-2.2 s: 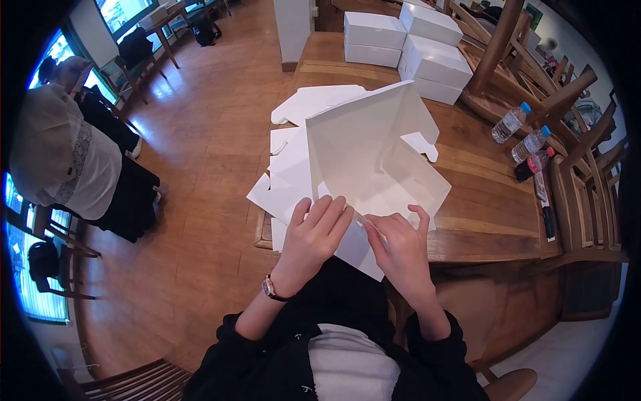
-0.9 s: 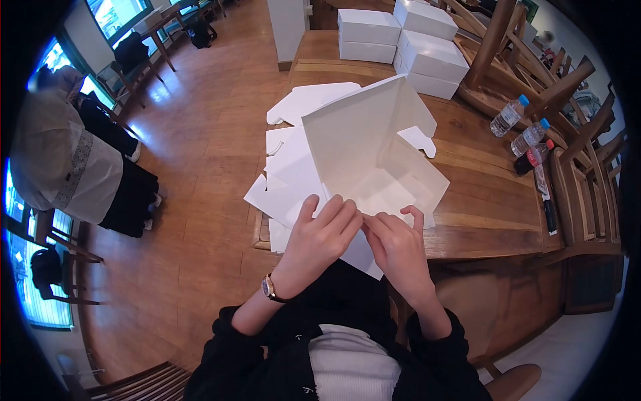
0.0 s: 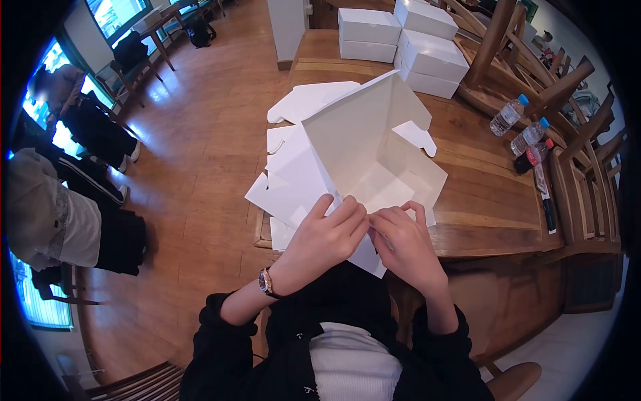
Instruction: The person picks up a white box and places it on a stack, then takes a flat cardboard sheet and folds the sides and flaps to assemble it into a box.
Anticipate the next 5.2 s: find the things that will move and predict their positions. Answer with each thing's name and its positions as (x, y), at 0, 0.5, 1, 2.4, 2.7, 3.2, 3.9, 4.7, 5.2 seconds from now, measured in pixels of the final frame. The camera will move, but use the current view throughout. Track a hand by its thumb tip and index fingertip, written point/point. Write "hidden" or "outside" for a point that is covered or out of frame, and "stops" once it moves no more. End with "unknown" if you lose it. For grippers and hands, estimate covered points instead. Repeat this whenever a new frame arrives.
left hand: (348, 230)/(356, 217) (348, 231)/(359, 215) (348, 234)/(358, 219) (367, 228)/(368, 225) (378, 253)/(388, 247) (343, 230)/(346, 218) (357, 232)/(361, 217) (352, 230)/(358, 216) (357, 233)/(361, 218)
right hand: (372, 229)/(369, 222) (378, 224)/(368, 217) (378, 227)/(369, 218) (385, 224)/(374, 200) (386, 216)/(383, 206) (365, 210)/(367, 201) (364, 206)/(368, 201) (363, 216)/(366, 205) (364, 209)/(373, 202)

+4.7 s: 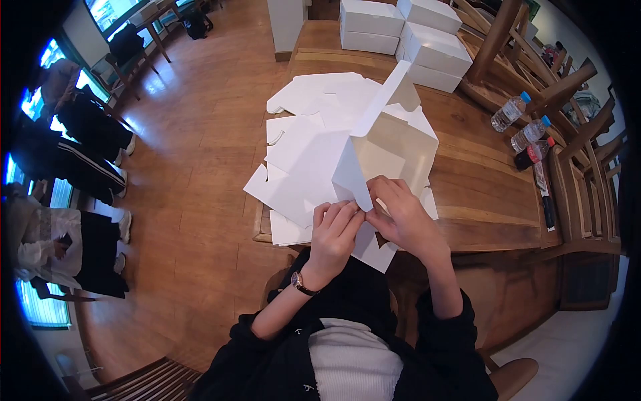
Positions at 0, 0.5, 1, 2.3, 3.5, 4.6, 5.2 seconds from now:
white cardboard box: (387, 152) (386, 156) (388, 158) (395, 165) (377, 169) (376, 169) (384, 163)
left hand: (355, 223)/(361, 209) (360, 227)/(364, 212) (358, 229)/(361, 212) (355, 226)/(363, 207) (326, 210)/(326, 181) (332, 189)/(312, 145) (350, 191)/(324, 142)
right hand: (367, 210)/(371, 199) (369, 203)/(377, 195) (368, 207)/(377, 200) (404, 205)/(400, 192) (421, 168)/(420, 150) (418, 168)/(421, 166) (428, 146)/(427, 143)

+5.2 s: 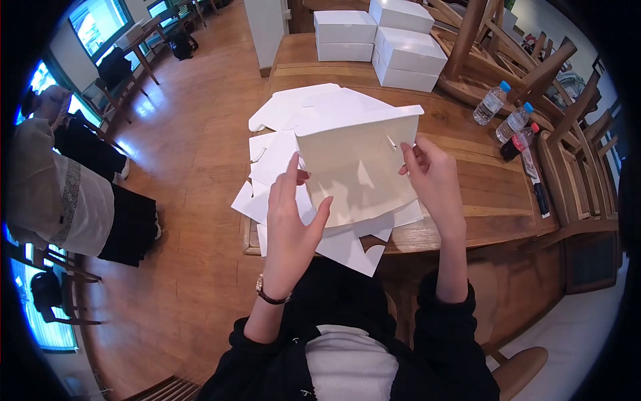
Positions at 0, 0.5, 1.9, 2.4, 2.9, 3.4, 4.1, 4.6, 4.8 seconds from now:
white cardboard box: (358, 169) (361, 181) (357, 187) (355, 186) stops
left hand: (327, 200)/(297, 156) (318, 198)/(310, 180) (314, 230)/(305, 181) (320, 236)/(310, 186) (329, 228)/(320, 190) (329, 229)/(326, 196) (321, 229)/(320, 197) (319, 227)/(322, 202) (318, 227)/(322, 203)
right hand: (401, 149)/(401, 145) (405, 170)/(407, 160) (407, 195)/(400, 158) (401, 205)/(395, 160) (395, 211)/(388, 171) (392, 210)/(385, 176) (371, 225)/(370, 201) (355, 232)/(359, 226) (353, 234)/(357, 226)

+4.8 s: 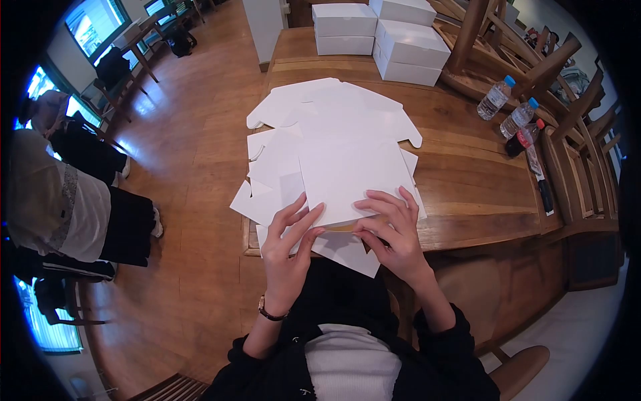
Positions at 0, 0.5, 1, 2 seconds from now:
left hand: (318, 229)/(322, 204) (332, 237)/(329, 209) (343, 228)/(347, 208) (324, 226)/(280, 179)
right hand: (355, 235)/(358, 228) (363, 227)/(367, 207) (386, 220)/(383, 193) (431, 196)/(423, 158)

